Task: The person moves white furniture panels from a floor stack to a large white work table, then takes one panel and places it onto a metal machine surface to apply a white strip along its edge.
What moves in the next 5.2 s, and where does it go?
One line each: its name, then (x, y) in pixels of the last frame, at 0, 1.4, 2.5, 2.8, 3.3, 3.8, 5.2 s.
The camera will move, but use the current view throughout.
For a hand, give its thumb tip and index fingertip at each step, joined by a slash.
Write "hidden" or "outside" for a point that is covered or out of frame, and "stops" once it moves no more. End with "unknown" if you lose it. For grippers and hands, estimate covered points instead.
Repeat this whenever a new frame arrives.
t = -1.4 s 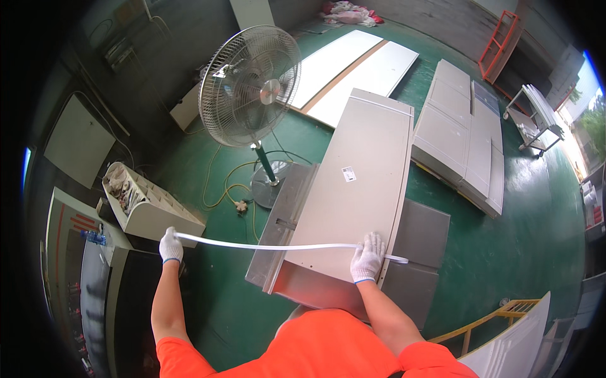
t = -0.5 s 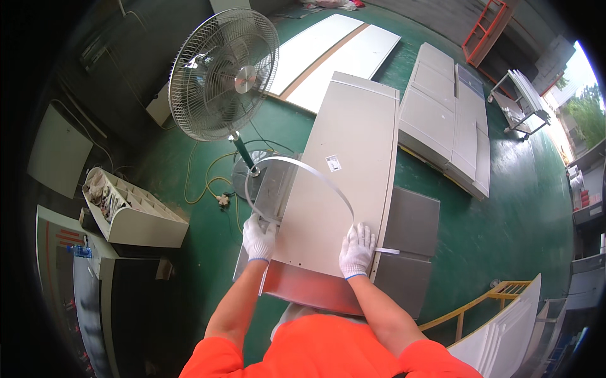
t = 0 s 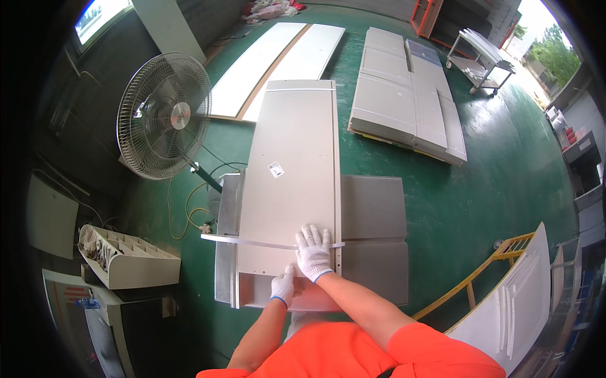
white plastic strap: (275, 246) (265, 250) (290, 263) (308, 264) (352, 272) (414, 169) (479, 139)
long strapped panel bundle: (292, 170) (275, 170) (292, 169) (312, 166) (399, 175) (468, 157) (476, 105)
left hand: (290, 265)/(298, 278) (261, 278)/(268, 280) (282, 288)/(301, 292) (299, 291)/(317, 295) (333, 292)/(340, 292) (380, 182)/(365, 195) (474, 168)/(470, 175)
right hand: (297, 248)/(300, 233) (479, 203)/(481, 203) (280, 86)/(288, 89) (300, 88)/(308, 92) (406, 104)/(411, 112) (500, 136)/(497, 148) (464, 81)/(468, 88)

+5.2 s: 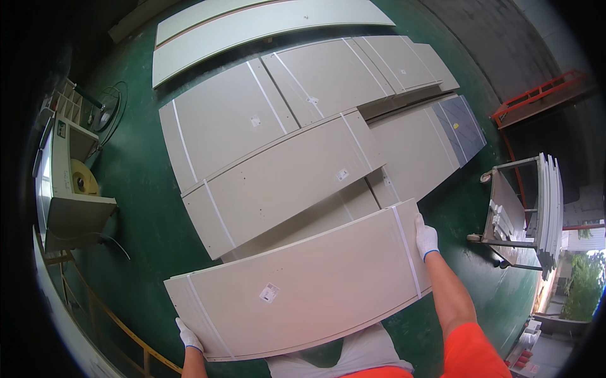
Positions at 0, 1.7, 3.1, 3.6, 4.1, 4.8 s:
white plastic strap: (208, 317) (259, 273) stops
long strapped panel bundle: (303, 288) (300, 244) (297, 254) stops
left hand: (176, 316)/(186, 313) (251, 310)/(254, 298) outside (346, 370)/(352, 369) outside outside
right hand: (418, 216)/(417, 237) (376, 235)/(365, 238) (339, 340)/(338, 321) (314, 335)/(316, 318) (353, 328)/(356, 320) (313, 337)/(322, 330)

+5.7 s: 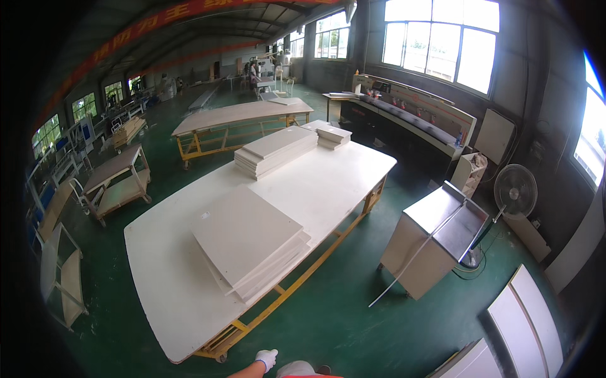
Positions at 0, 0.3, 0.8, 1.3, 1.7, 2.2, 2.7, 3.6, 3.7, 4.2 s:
small white labelled panel: (279, 142) (279, 142) (279, 142) (279, 142) (279, 142) (279, 142) (275, 147) (269, 169) (272, 163) (274, 167)
white grooved panels with label: (277, 149) (277, 149) (277, 149) (277, 149) (277, 149) (277, 149) (276, 150) (273, 164) (278, 153) (284, 152)
stack of white panels: (280, 157) (280, 157) (280, 157) (280, 157) (280, 157) (280, 157) (283, 160) (270, 176) (273, 166) (276, 165)
left hand: (277, 352)/(276, 356) (293, 314)/(294, 319) (334, 228)/(333, 233) (316, 219)/(313, 224) (308, 211)/(302, 214) (309, 186)/(298, 182) (310, 182)/(300, 180) (298, 179)/(292, 186) (293, 176)/(290, 183) (293, 173)/(291, 179)
right hand: outside (391, 322)/(391, 326) (401, 279)/(400, 283) (376, 204)/(378, 208) (351, 178)/(353, 185) (322, 146)/(321, 150) (315, 142)/(313, 145) (308, 153)/(305, 158) (300, 150)/(297, 155) (302, 160)/(300, 166)

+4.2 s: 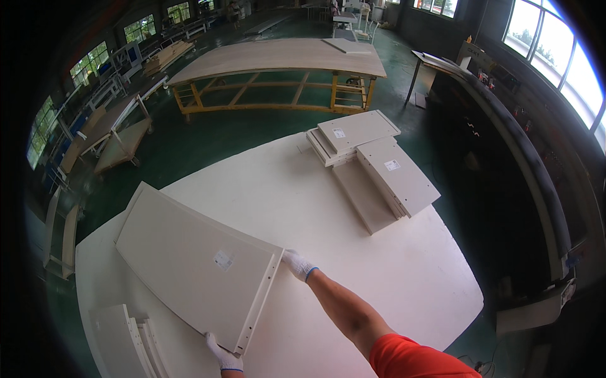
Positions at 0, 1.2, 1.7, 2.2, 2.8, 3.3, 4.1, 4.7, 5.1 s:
small white labelled panel: (199, 265) (190, 322) (192, 318) (254, 331) (353, 312) (321, 269) stops
stack of white panels: (193, 276) (180, 366) stops
left hand: (206, 332)/(216, 320) outside outside outside outside outside outside outside (221, 363)/(217, 356)
right hand: (277, 252)/(274, 255) (275, 374)/(284, 362) (285, 376)/(291, 364) (362, 350)/(359, 348) (401, 373)/(399, 367) (294, 371)/(297, 358) outside outside outside

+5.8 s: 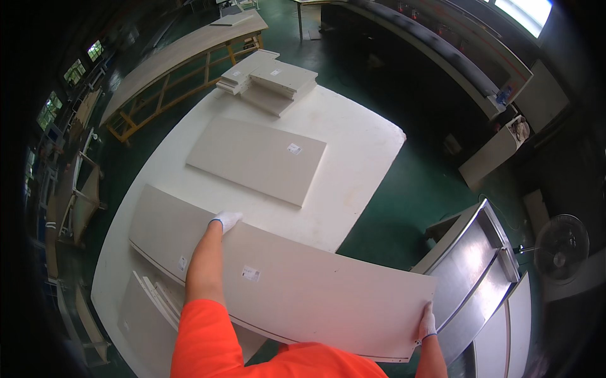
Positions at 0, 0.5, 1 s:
white grooved panels with label: (317, 293) (438, 304) (517, 315)
left hand: (239, 215)/(234, 220) (263, 200)/(263, 208) (349, 190)/(343, 201)
right hand: (430, 300)/(417, 303) (437, 312)/(423, 319) (458, 334)/(442, 339)

